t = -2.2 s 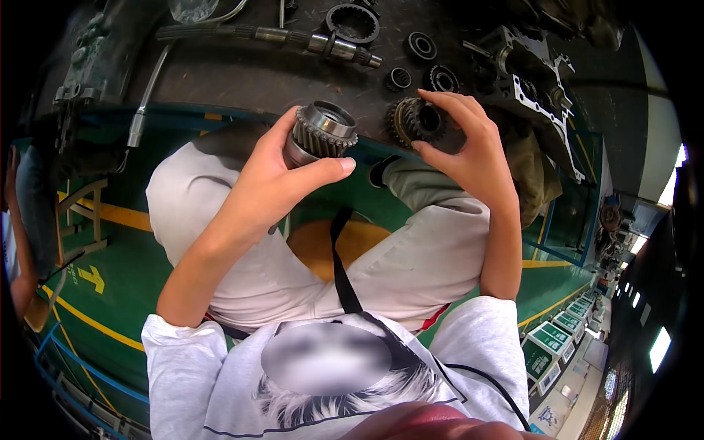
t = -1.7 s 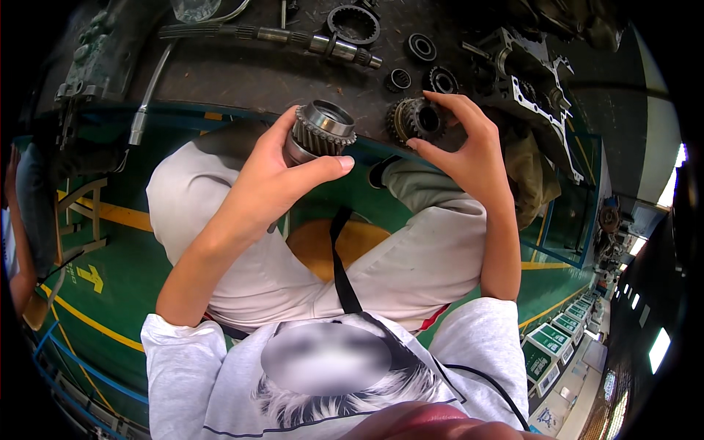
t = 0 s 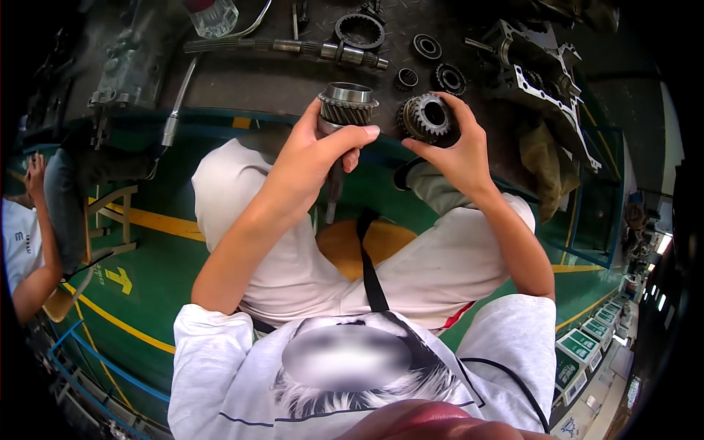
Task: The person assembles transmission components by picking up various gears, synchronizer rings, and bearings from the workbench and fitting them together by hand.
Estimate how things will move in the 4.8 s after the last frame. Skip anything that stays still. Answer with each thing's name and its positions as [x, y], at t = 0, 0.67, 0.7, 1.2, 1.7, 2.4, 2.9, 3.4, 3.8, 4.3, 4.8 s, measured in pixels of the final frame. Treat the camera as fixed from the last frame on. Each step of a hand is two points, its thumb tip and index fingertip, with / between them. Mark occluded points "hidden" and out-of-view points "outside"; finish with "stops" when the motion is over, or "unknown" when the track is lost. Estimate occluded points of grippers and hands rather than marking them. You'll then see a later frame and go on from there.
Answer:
input shaft with helical gear and bearing: [345, 112] [355, 119] [355, 119] [348, 119] [342, 120] [339, 120] [339, 120] [340, 120] [342, 121] [347, 120] [328, 112]
small helical gear with silver teeth: [430, 115] [430, 114] [430, 114] [430, 114] [430, 114] [483, 99] [479, 108] [468, 103] [469, 104] [449, 72] [439, 68]
dark flat toothed hub: [449, 79] [449, 79] [452, 79] [465, 87] [460, 108] stops
left hand: [377, 131]/[361, 118] [386, 135]/[368, 121] [386, 136]/[368, 121] [379, 139]/[359, 120] [373, 139]/[355, 122] [370, 138]/[353, 120] [371, 138]/[353, 121] [372, 139]/[352, 120] [373, 140]/[355, 119] [378, 139]/[364, 117] [360, 135]/[343, 118]
right hand: [413, 142]/[437, 95] [445, 87]/[457, 62] [444, 89]/[456, 63] [456, 99]/[473, 64] [458, 125]/[467, 88] [500, 104]/[476, 71] [469, 122]/[488, 83] [460, 121]/[477, 81] [458, 122]/[476, 87] [437, 86]/[455, 54] [427, 83]/[443, 53]

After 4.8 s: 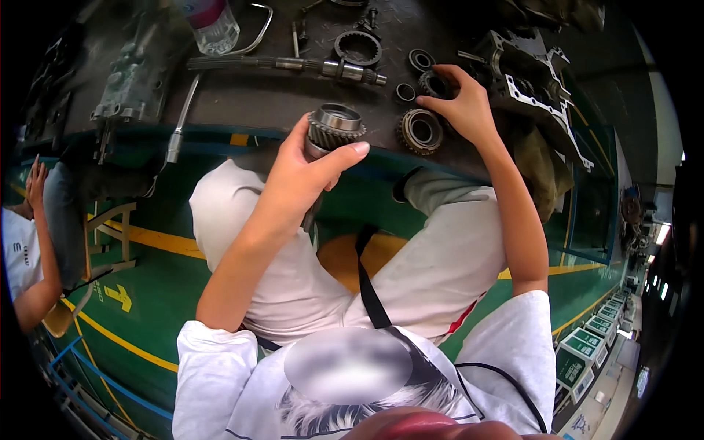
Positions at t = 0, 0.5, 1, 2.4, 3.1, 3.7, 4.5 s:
input shaft with helical gear and bearing: [334, 130] [339, 131] [333, 130] [333, 129] [340, 116] [365, 140] [350, 123]
small helical gear with silver teeth: [437, 85] [439, 91] [439, 89] [425, 128] stops
left hand: [367, 152]/[348, 136] [372, 150]/[354, 133] [364, 150]/[345, 131] [365, 147]/[347, 131] [372, 142]/[352, 123] [388, 169]/[365, 124] [362, 148]/[351, 150]
right hand: [424, 99]/[438, 69] [366, 37]/[380, 20] [432, 100]/[440, 71] [419, 149]/[423, 96] [426, 133]/[435, 89] [368, 162]/[366, 111] [364, 104]/[357, 57]

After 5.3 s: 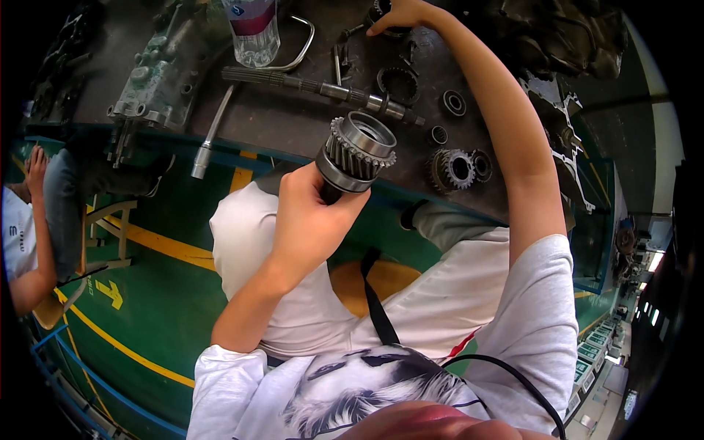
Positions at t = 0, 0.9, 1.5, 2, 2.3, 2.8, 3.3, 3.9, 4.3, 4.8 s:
input shaft with helical gear and bearing: [354, 154] [365, 145] [373, 149] [369, 149] stops
left hand: [363, 184]/[353, 190] [371, 179]/[360, 178] stops
right hand: [371, 35]/[379, 2] [383, 22]/outside [382, 25]/outside [383, 25]/outside [381, 27]/outside [381, 23]/outside [379, 34]/outside [392, 14]/[397, 15] stops

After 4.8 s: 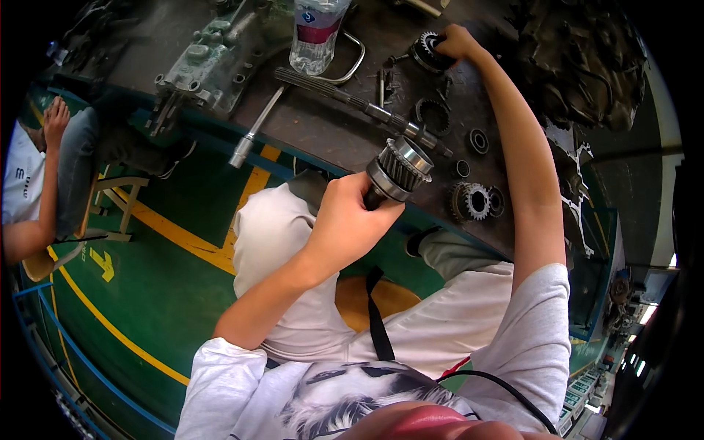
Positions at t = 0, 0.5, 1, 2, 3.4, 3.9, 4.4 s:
input shaft with helical gear and bearing: [398, 170] [399, 170] [391, 166] [426, 220] [452, 239] [452, 225] [445, 219]
large gear with synchronizer hub and sleeve: [433, 52] [431, 53] [435, 58] [512, 221] [496, 235] [499, 219] [494, 211]
left hand: [400, 198]/[392, 197] [400, 197]/[392, 196] [396, 194]/[386, 196] [420, 232]/[419, 222] [435, 261]/[429, 248] [472, 267]/[459, 244] [466, 255]/[454, 233]
right hand: [435, 48]/[437, 43] [435, 50]/[440, 33] [434, 54]/[442, 45] [507, 187]/[492, 185] [479, 236]/[459, 200] [498, 220]/[472, 177] [493, 271]/[487, 138]

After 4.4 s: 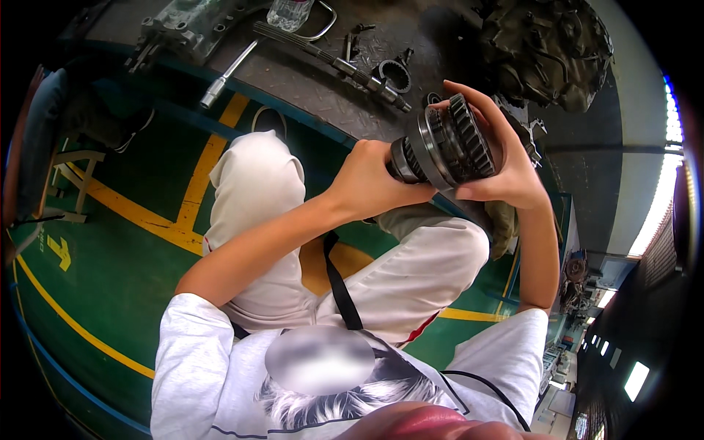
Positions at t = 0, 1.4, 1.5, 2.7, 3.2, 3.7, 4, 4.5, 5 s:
left hand: [429, 191]/[415, 175] [426, 191]/[416, 167] [427, 191]/[417, 167] [413, 175]/[412, 160] [414, 176]/[413, 162] [416, 182]/[418, 155] [418, 182]/[418, 159] [420, 189]/[421, 158] [418, 207]/[425, 145]
right hand: [460, 191]/[447, 85] [445, 201]/[456, 91] [448, 200]/[459, 88] [398, 211]/[421, 129] [399, 210]/[429, 129] [398, 213]/[427, 122] [399, 210]/[431, 121] [403, 216]/[432, 125] [402, 216]/[427, 130]

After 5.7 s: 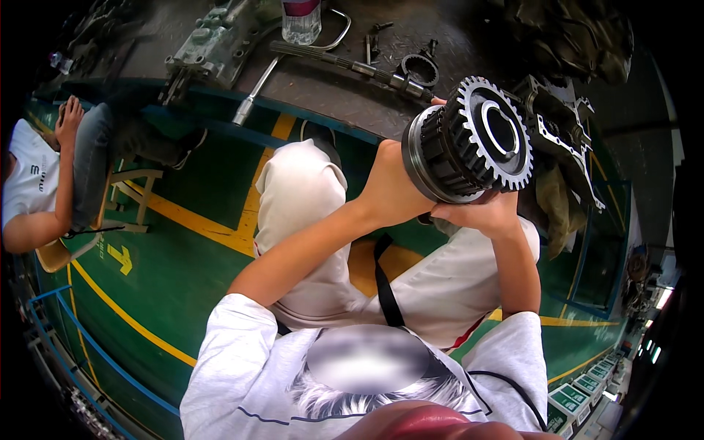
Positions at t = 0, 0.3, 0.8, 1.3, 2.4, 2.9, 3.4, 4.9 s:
input shaft with helical gear and bearing: hidden hidden [419, 165] [436, 158] [426, 154] [418, 155] [416, 147] [438, 154]
large gear with synchronizer hub and sleeve: [473, 140] [475, 141] [478, 139] [482, 136] [478, 124] [473, 125] [465, 118] [468, 128]
left hand: [457, 189]/[451, 140] [457, 183]/[449, 163] [459, 188]/[449, 165] [462, 187]/[451, 160] [454, 178]/[449, 164] [453, 173]/[444, 163] [450, 172]/[445, 156] [462, 177]/[447, 173]
right hand: [432, 222]/[450, 120] [432, 211]/[463, 110] [442, 211]/[496, 82] [458, 194]/[509, 76] [462, 172]/[490, 86] [452, 178]/[484, 87] [456, 163]/[477, 85] [469, 163]/[483, 100]

